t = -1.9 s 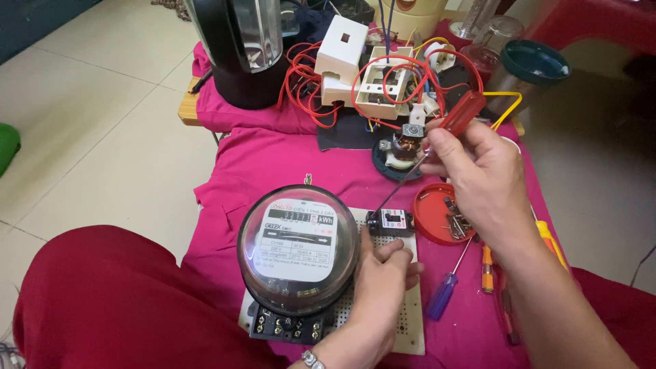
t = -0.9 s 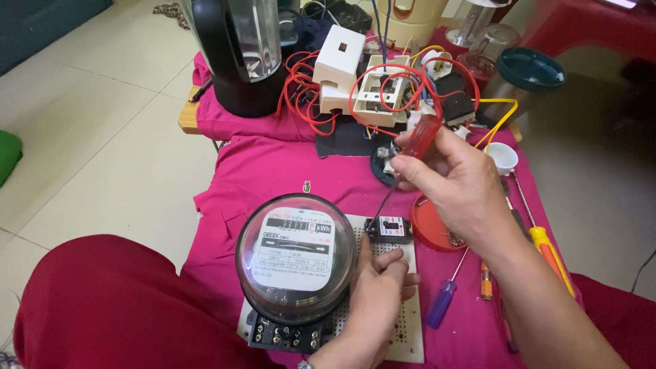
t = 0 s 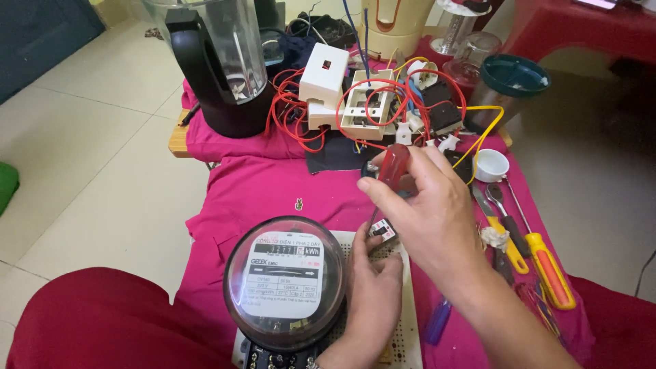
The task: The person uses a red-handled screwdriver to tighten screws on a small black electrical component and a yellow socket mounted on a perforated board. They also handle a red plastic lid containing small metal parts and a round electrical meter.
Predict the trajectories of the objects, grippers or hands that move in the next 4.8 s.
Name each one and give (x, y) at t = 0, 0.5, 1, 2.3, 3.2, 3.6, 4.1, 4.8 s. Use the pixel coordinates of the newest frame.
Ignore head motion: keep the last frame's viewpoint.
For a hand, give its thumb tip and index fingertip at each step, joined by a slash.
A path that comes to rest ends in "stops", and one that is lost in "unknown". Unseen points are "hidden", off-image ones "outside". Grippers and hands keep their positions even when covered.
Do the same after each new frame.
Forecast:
red-handled screwdriver: (387, 178) (377, 180) (369, 183) (370, 182) (360, 194) (402, 172) (352, 183) (348, 177)
small black circuit breaker with white label: (381, 232) (381, 233) hidden hidden hidden hidden hidden (368, 236)
right hand: (367, 186)/(376, 167) (373, 198)/(356, 130) (332, 179)/(351, 161) (326, 170)/(331, 190) (323, 198)/(307, 189) (369, 148)/(378, 170) (308, 178)/(336, 181) (340, 195)/(328, 152)

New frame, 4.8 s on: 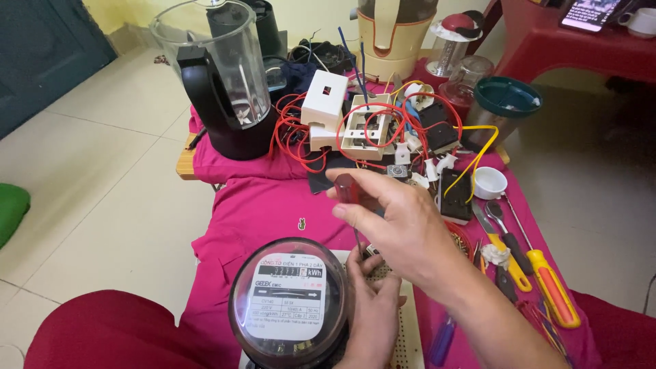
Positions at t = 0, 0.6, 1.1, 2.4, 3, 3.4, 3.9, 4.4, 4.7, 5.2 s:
red-handled screwdriver: (350, 198) (337, 203) (339, 202) (349, 198) (337, 208) (353, 205) (353, 195) (369, 190) (353, 196) (350, 202)
left hand: (396, 277)/(363, 246) (399, 278)/(363, 248) (397, 282)/(370, 250) (397, 275)/(364, 246) (402, 275)/(378, 244) (398, 282)/(365, 247) (398, 282)/(362, 251) (394, 284)/(363, 250) (393, 284)/(361, 251) (402, 276)/(374, 249)
right hand: (342, 215)/(330, 174) (341, 219)/(315, 177) (335, 217)/(321, 163) (342, 217)/(343, 189) (333, 223)/(318, 184) (342, 222)/(336, 174) (351, 208)/(341, 163) (354, 202)/(353, 153) (349, 215)/(335, 168) (335, 214)/(337, 165)

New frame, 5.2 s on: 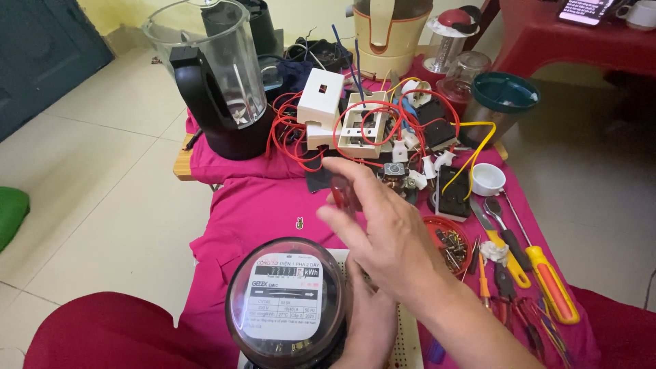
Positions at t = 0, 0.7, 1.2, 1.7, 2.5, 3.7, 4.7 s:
red-handled screwdriver: (343, 202) (347, 196) (345, 199) (351, 203) (343, 202) (347, 199) (372, 192)
right hand: (328, 215)/(329, 164) (348, 212)/(334, 152) (333, 215)/(325, 163) (329, 217)/(326, 165) (337, 222)/(314, 148) (338, 212)/(320, 165) (365, 204)/(352, 138)

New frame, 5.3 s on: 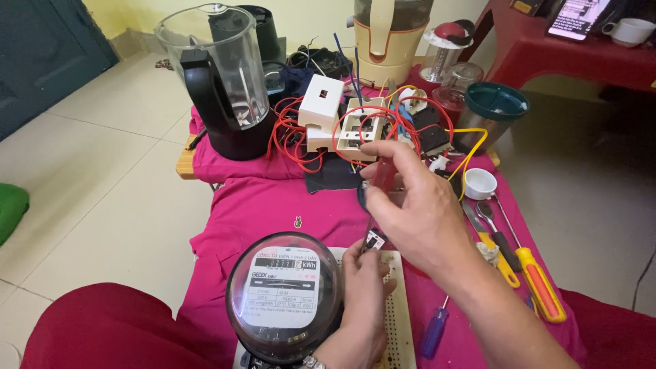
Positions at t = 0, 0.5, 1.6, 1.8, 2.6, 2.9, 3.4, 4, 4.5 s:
red-handled screwdriver: (381, 182) (381, 185) (393, 190) (393, 188) (395, 182) (426, 181) (488, 192) (466, 253) (462, 291)
small black circuit breaker with white label: (374, 241) (376, 243) (374, 248) (374, 246) (373, 239) (371, 238) (376, 234) (370, 222) (366, 223)
left hand: (374, 253)/(373, 241) (380, 251)/(376, 237) (380, 268)/(361, 261) (379, 266)/(361, 259) (380, 263)/(353, 255) (380, 260)/(353, 255) (381, 238)/(367, 239) (374, 227)/(358, 214) (364, 232)/(353, 213)
right hand: (373, 194)/(365, 152) (368, 199)/(366, 144) (386, 203)/(382, 159) (387, 206)/(390, 154) (383, 197)/(389, 171) (414, 185)/(425, 167) (484, 178)/(497, 169) (520, 258)/(511, 256) (482, 323)/(460, 286)

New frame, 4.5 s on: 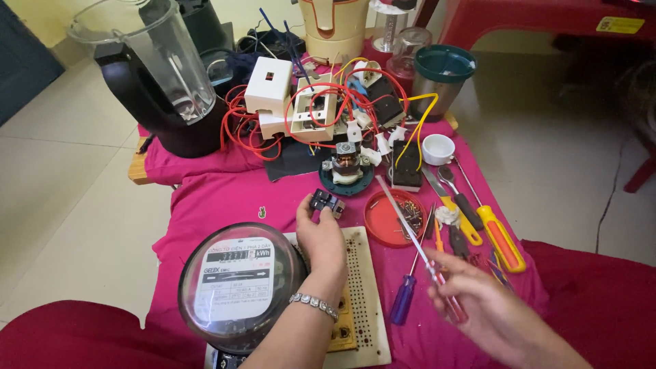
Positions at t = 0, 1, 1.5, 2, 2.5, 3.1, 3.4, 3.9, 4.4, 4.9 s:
red-handled screwdriver: (425, 258) (413, 227) (376, 189) (375, 187) (378, 188) (381, 187) (390, 195) (373, 191) (371, 193) (408, 190)
small black circuit breaker with white label: (327, 204) (336, 205) (343, 210) (347, 210) (354, 212) (350, 209) (344, 207) (344, 205) (344, 206) (338, 204)
left hand: (326, 214)/(313, 195) (337, 217)/(327, 198) (355, 219)/(339, 200) (358, 223)/(343, 202) (363, 229)/(352, 208) (356, 223)/(347, 202) (349, 218)/(338, 197) (352, 219)/(339, 195) (350, 218)/(337, 196) (349, 216)/(333, 198)
right hand: (445, 287)/(425, 253) (403, 258)/(394, 254) (354, 209)/(360, 217) (359, 212)/(365, 218) (369, 215)/(373, 219) (373, 213)/(380, 223) (382, 225)/(388, 230) (358, 213)/(359, 212) (360, 215)/(361, 217) (397, 210)/(402, 215)

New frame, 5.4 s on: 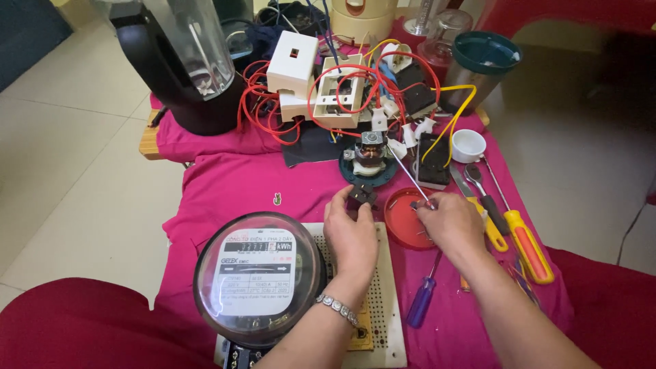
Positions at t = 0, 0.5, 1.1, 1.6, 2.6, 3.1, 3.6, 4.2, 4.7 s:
red-handled screwdriver: (422, 193) (417, 190) (416, 194) (409, 188) (415, 197) (427, 200) (428, 216) (515, 206) (493, 187)
small black circuit breaker with white label: (361, 197) (363, 197) (362, 198) (361, 198) (361, 197) (374, 198) (402, 221) (487, 205) (470, 184)
left hand: (368, 210)/(354, 189) (370, 210)/(356, 189) (369, 210)/(355, 190) (370, 211)/(355, 190) (370, 206)/(355, 189) (360, 195)/(353, 188) (385, 210)/(380, 208) (396, 231)/(397, 214) (394, 251)/(396, 237)
right hand: (423, 215)/(424, 211) (414, 211)/(417, 212) (415, 214)/(423, 212) (402, 209)/(402, 206) (406, 219)/(406, 212) (417, 219)/(414, 213) (403, 244)/(412, 216) (478, 212)/(498, 214) (464, 193)/(483, 191)

